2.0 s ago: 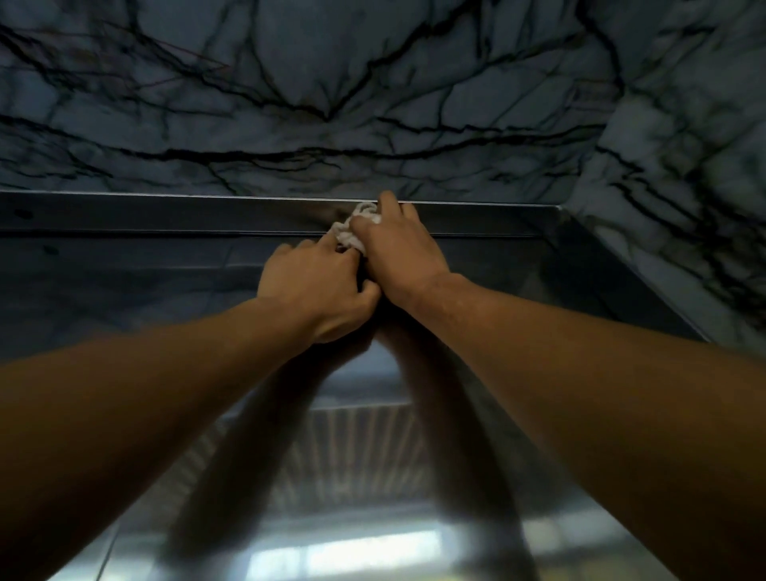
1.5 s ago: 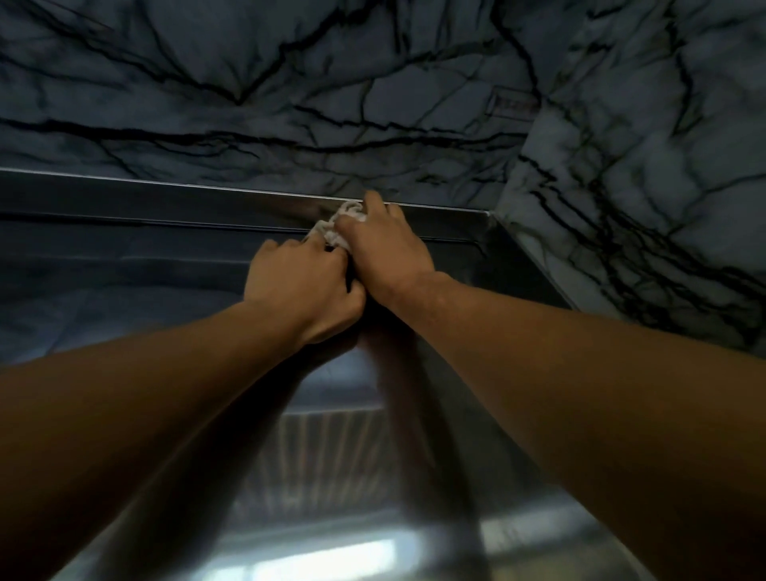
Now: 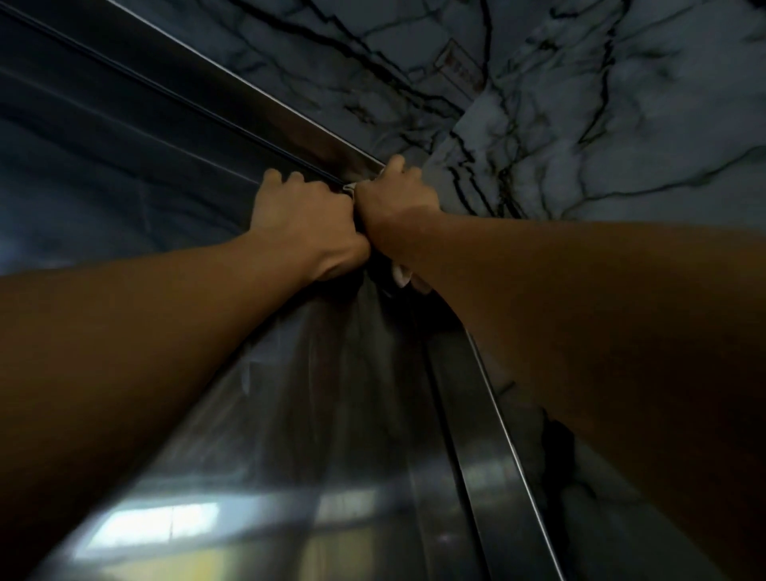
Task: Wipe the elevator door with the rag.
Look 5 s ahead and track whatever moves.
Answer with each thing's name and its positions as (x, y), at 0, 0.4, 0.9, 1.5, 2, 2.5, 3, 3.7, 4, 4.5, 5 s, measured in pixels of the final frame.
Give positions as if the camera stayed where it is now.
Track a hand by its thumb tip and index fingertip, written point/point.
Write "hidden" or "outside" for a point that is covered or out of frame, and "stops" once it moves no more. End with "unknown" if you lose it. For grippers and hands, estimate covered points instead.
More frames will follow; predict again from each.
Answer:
off-white rag: (399, 271) (400, 280) (397, 286) (386, 247) (394, 281) (396, 304) (400, 324) (418, 365) (417, 361) (432, 388) (444, 423)
left hand: (359, 232)/(332, 223) (361, 232)/(328, 210) (354, 221)/(319, 202) (355, 235)/(319, 220) (358, 275)/(317, 240) (365, 312)/(318, 252) (368, 355)/(320, 276) (371, 441)/(352, 329) (384, 510)/(338, 413) (386, 528)/(335, 425) (382, 538)/(334, 431)
right hand: (370, 196)/(374, 184) (369, 202)/(376, 197) (381, 210)/(378, 191) (384, 243)/(382, 220) (398, 272)/(394, 246) (414, 295)/(402, 263) (417, 323)/(406, 290) (425, 388)/(407, 350) (428, 396)/(411, 359) (434, 441)/(419, 397) (450, 471)/(428, 432)

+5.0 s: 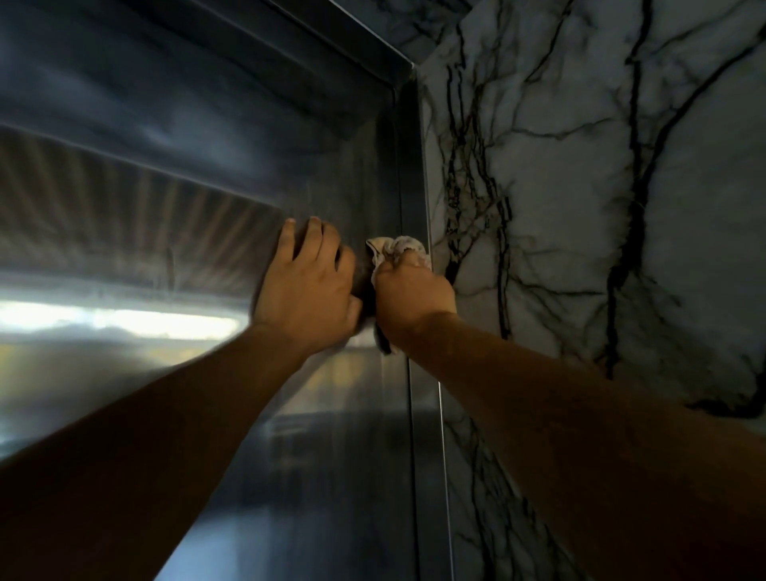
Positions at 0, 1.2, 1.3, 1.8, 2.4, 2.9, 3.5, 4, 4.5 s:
off-white rag: (396, 255) (400, 325) (400, 329) (403, 356) (406, 445) (408, 473) outside outside outside
left hand: (356, 293)/(338, 250) (361, 372)/(334, 311) (361, 372)/(334, 310) (365, 419)/(334, 346) (360, 483)/(333, 403) (367, 524)/(332, 438) outside outside outside
right hand: (393, 275)/(388, 259) (390, 353)/(390, 327) (391, 362)/(390, 332) (396, 396)/(389, 366) (398, 495)/(388, 453) (397, 528)/(392, 492) outside outside outside

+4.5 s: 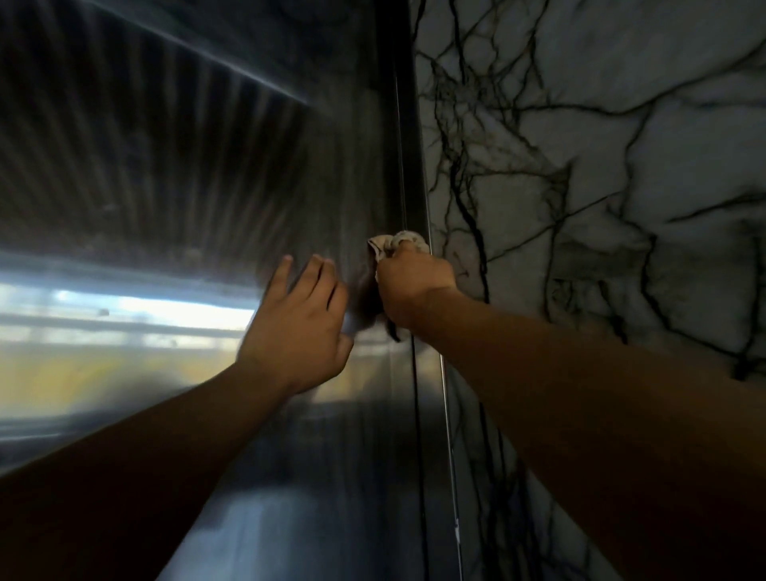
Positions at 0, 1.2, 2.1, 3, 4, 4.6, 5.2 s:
off-white rag: (396, 247) (384, 264) (386, 361) (399, 504) outside outside outside
left hand: (345, 331)/(332, 290) (342, 333)/(331, 287) (357, 396)/(340, 346) outside/(381, 518) outside outside outside
right hand: (391, 275)/(388, 261) (390, 297)/(392, 253) (379, 396)/(394, 361) (409, 537)/(413, 519) outside outside outside

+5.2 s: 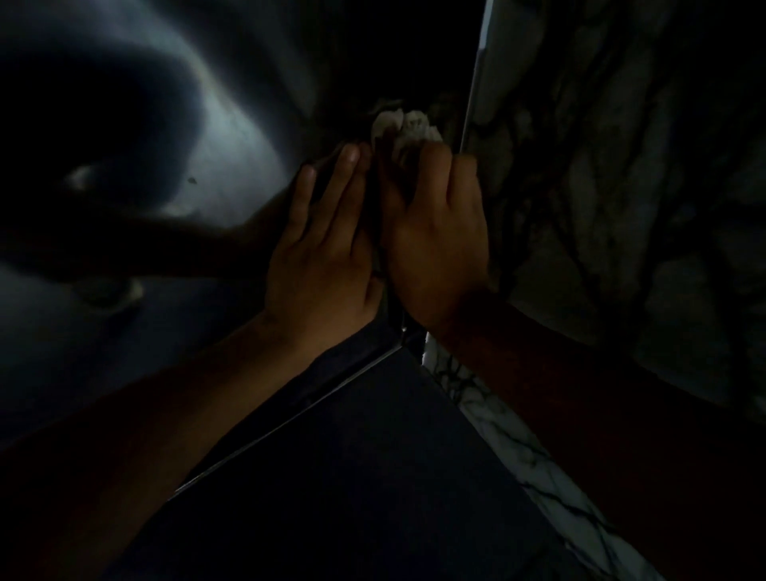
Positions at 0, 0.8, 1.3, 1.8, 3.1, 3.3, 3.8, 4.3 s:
off-white rag: (405, 134) hidden hidden (383, 352) hidden hidden hidden hidden
left hand: (385, 243)/(379, 165) (365, 383)/(384, 332) (342, 427)/(344, 381) (313, 456)/(321, 360) unknown
right hand: (403, 177)/(402, 150) (393, 365)/(399, 341) (388, 371)/(392, 362) (379, 372)/(374, 319) unknown

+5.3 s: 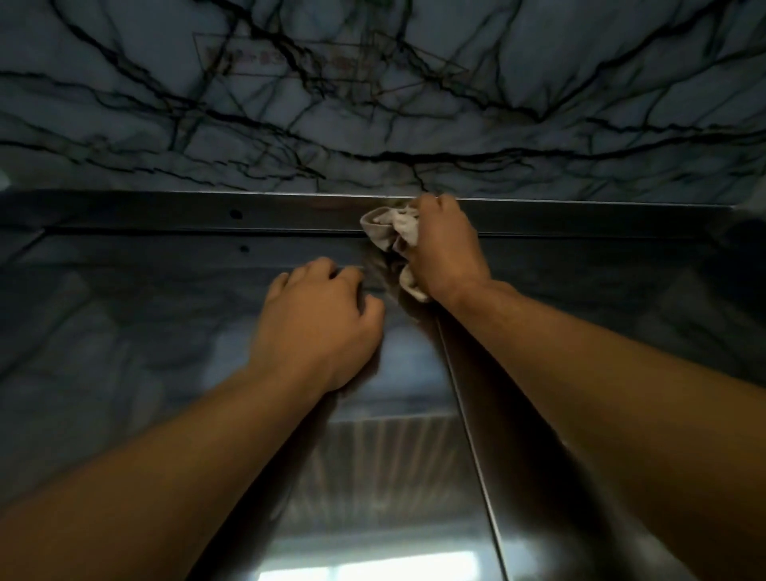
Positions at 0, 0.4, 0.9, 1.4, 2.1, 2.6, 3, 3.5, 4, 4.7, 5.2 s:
off-white rag: (399, 240) (393, 244) (398, 265) (394, 282) (408, 375) (438, 517) (448, 545) outside hidden hidden hidden
left hand: (371, 293)/(358, 282) (366, 295)/(355, 280) (370, 304)/(350, 280) (383, 319)/(345, 308) (408, 455)/(339, 380) (442, 542)/(352, 468) outside/(352, 490) outside unknown
right hand: (409, 243)/(414, 208) (395, 238)/(408, 213) (401, 251)/(417, 229) (416, 283)/(418, 252) (428, 398)/(439, 320) outside/(483, 450) outside/(480, 421) outside/(505, 541) unknown

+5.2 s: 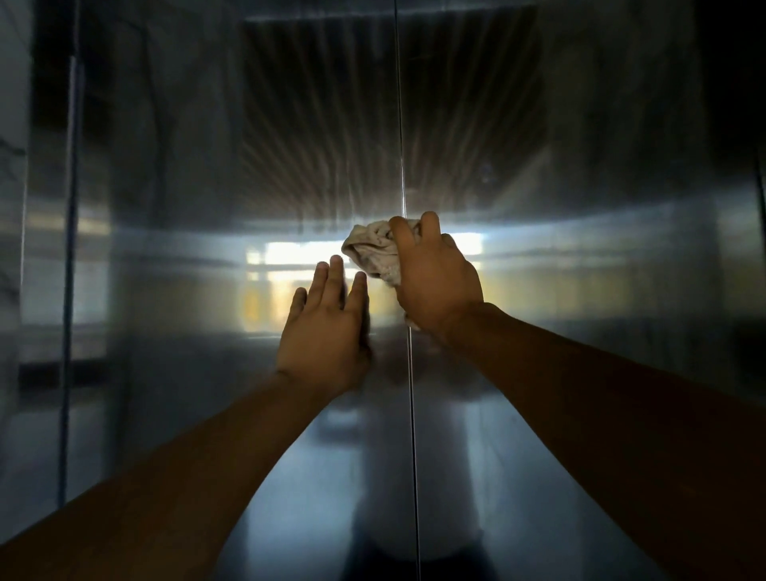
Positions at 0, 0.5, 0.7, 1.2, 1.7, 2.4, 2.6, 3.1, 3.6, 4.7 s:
off-white rag: (376, 249) (377, 339) (378, 360) (379, 408) (384, 556) outside outside outside outside outside
left hand: (365, 345)/(358, 269) (365, 447)/(369, 365) (365, 471)/(370, 379) (346, 499)/(344, 445) outside outside outside outside outside outside
right hand: (406, 285)/(399, 222) (404, 370)/(398, 309) (401, 394)/(397, 332) (410, 441)/(404, 386) outside/(407, 523) outside outside outside outside outside

